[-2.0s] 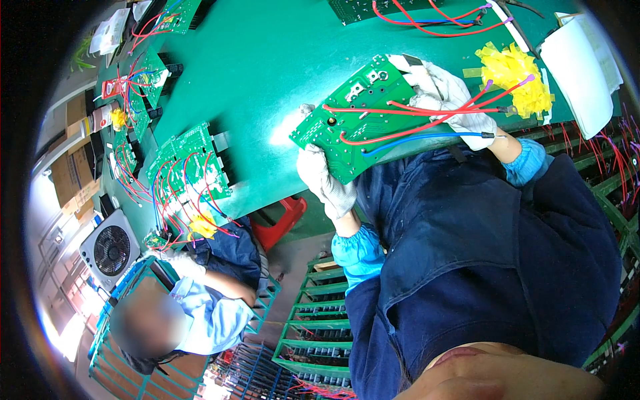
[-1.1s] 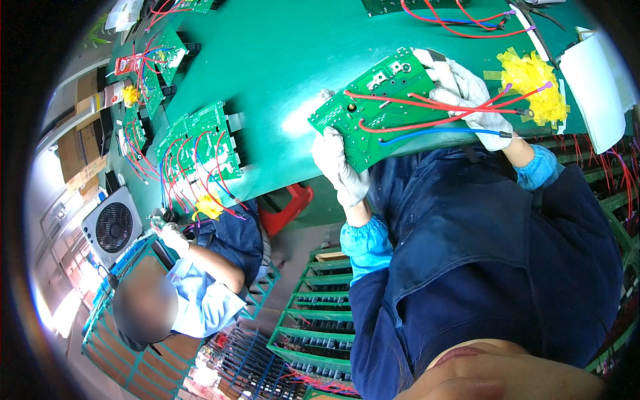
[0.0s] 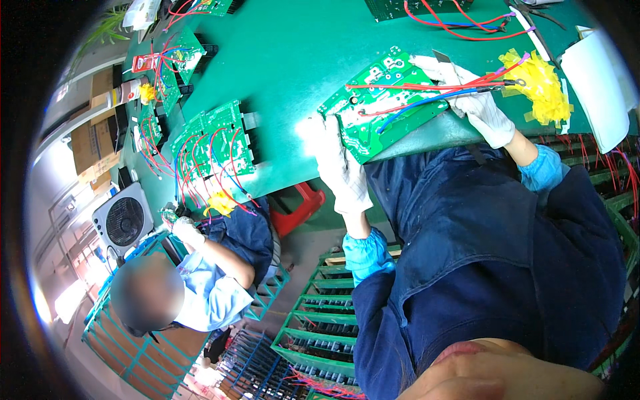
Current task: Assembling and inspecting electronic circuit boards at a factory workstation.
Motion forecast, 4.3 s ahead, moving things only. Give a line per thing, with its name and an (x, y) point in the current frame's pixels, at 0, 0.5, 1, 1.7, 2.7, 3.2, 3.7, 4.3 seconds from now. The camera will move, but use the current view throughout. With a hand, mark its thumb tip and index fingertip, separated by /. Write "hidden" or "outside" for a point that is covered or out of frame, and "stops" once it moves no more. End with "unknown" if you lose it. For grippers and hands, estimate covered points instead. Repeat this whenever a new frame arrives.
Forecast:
green circuit board with four black capacitors and wires: (382, 104) (384, 131) (368, 116) (371, 115) (368, 116) (365, 114) (359, 113) (358, 112)
flat blade with white taped handle: (446, 65) (430, 65) (416, 56) (416, 53) (417, 55) (413, 54) (405, 59) (409, 61)
left hand: (349, 144)/(332, 118) (327, 161)/(321, 146) (325, 142)/(331, 134) (331, 153)/(328, 140) (323, 143)/(332, 134) (310, 142)/(318, 134) (312, 139)/(324, 130) (309, 133)/(326, 130)
right hand: (456, 107)/(435, 79) (431, 96)/(411, 84) (423, 86)/(416, 90) (425, 82)/(410, 79) (431, 87)/(416, 90) (421, 90)/(412, 79) (408, 91)/(396, 77) (416, 80)/(397, 69)

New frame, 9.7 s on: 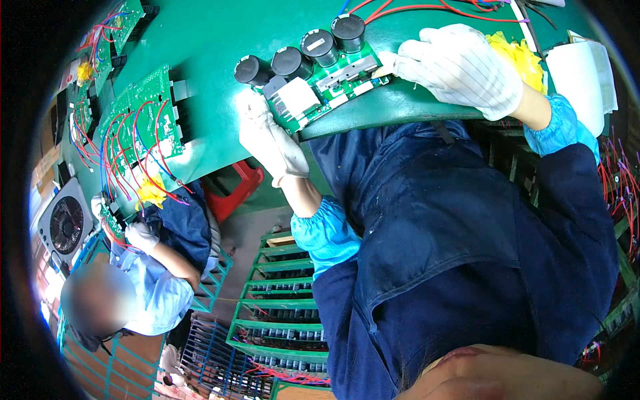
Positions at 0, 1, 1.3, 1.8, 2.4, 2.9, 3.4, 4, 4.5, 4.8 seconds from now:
flat blade with white taped handle: (383, 71) (384, 67) (384, 68) (384, 68) (386, 64) (401, 63) (404, 45) (392, 84) (378, 81) (378, 79)
left hand: (251, 99)/(267, 95) (252, 98)/(263, 94) (257, 98)/(269, 98) (253, 97)/(264, 92) (253, 97)/(264, 95) (259, 92)/(272, 94) (258, 100)/(270, 99) (255, 104)/(274, 104) (260, 98)/(271, 98) (266, 95)/(273, 97)
right hand: (421, 65)/(389, 60) (414, 65)/(391, 51) (413, 62)/(378, 52) (426, 62)/(390, 52) (412, 71)/(390, 57) (421, 66)/(402, 50) (416, 58)/(406, 43) (418, 89)/(407, 72) (414, 85)/(389, 71) (413, 89)/(391, 74)

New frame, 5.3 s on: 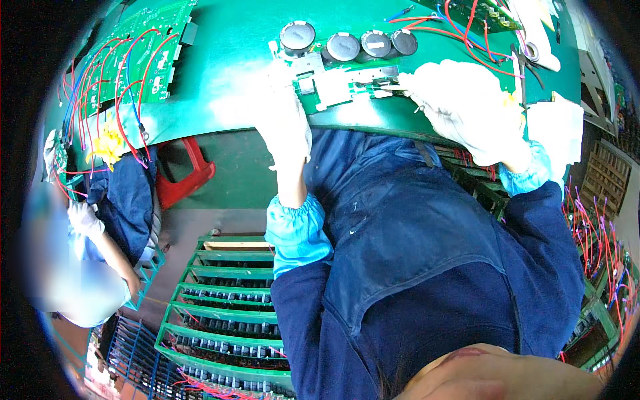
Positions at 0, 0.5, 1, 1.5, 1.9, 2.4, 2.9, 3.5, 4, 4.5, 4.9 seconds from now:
green circuit board with four black capacitors and wires: (342, 70) (343, 68) (338, 71) (315, 71) (339, 72) (337, 74) (345, 72) (341, 73) (336, 72) (337, 72) (326, 77)
flat blade with white taped handle: (394, 88) (399, 91) (413, 25) (432, 8) (421, 26) (404, 28) (411, 29) (410, 28) (408, 27) (396, 35) (412, 71)
left hand: (284, 76)/(276, 70) (287, 85)/(281, 63) (279, 76)/(276, 81) (255, 80)/(261, 76) (275, 108)/(262, 92) (290, 112)/(254, 95) (302, 109)/(255, 93) (281, 103)/(259, 94) (267, 101)/(266, 98) (278, 97)/(270, 104) (263, 98)/(269, 107)
right hand: (420, 93)/(408, 81) (424, 99)/(415, 84) (416, 47)/(411, 31) (439, 55)/(412, 42) (456, 68)/(396, 41) (423, 55)/(389, 52) (453, 72)/(405, 48) (441, 65)/(395, 49) (440, 65)/(396, 44) (412, 56)/(386, 37) (437, 89)/(417, 71)

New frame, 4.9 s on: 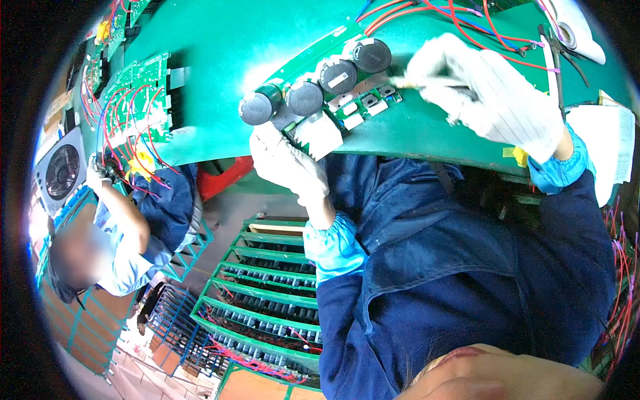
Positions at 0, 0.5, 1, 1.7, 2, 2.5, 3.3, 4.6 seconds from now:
green circuit board with four black capacitors and wires: (325, 90) (332, 85) (334, 86) (331, 86) (329, 87) (326, 81) (315, 84) (334, 105)
flat blade with white taped handle: (402, 82) (404, 100) (409, 96) (398, 100) (395, 101) (416, 106) (384, 21) hidden
left hand: (259, 124)/(273, 126) (267, 117)/(278, 119) (268, 117)/(282, 118) (264, 118)/(278, 118) (263, 118)/(278, 117) (262, 113)/(275, 115) (260, 114)/(264, 107) (317, 118)/(310, 103)
right hand: (435, 101)/(409, 81) (447, 119)/(420, 91) (457, 112)/(424, 88) (448, 130)/(424, 96) (441, 118)/(417, 90) (449, 108)/(427, 89) (401, 45)/(378, 31) (455, 21)/(431, 11)

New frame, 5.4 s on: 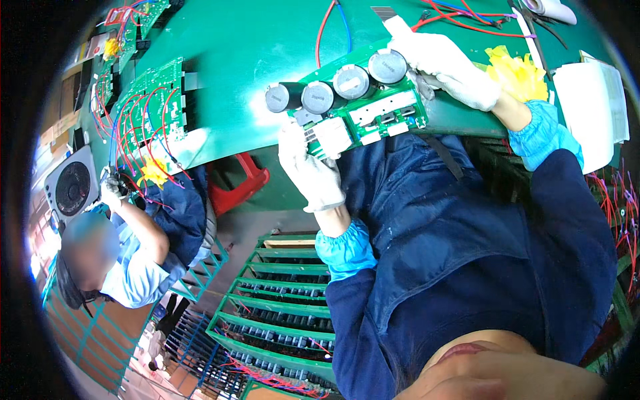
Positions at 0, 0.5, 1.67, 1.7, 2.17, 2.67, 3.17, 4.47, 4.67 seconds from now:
green circuit board with four black capacitors and wires: (354, 105) (352, 103) (348, 108) (348, 108) (354, 114) (358, 114) (356, 111) (386, 65) (384, 16)
left hand: (308, 137)/(295, 121) (297, 140)/(292, 123) (305, 143)/(306, 142) (298, 144)/(304, 142) (314, 149)/(293, 130) (286, 161)/(267, 150) (277, 161)/(285, 136) (288, 62)/(296, 35) (319, 13)/outside
right hand: (402, 58)/(383, 51) (410, 60)/(402, 64) (428, 81)/(402, 65) (427, 81)/(401, 66) (419, 61)/(386, 59) (413, 65)/(390, 54) (411, 59)/(392, 53) (469, 64)/(453, 29) (456, 13)/outside

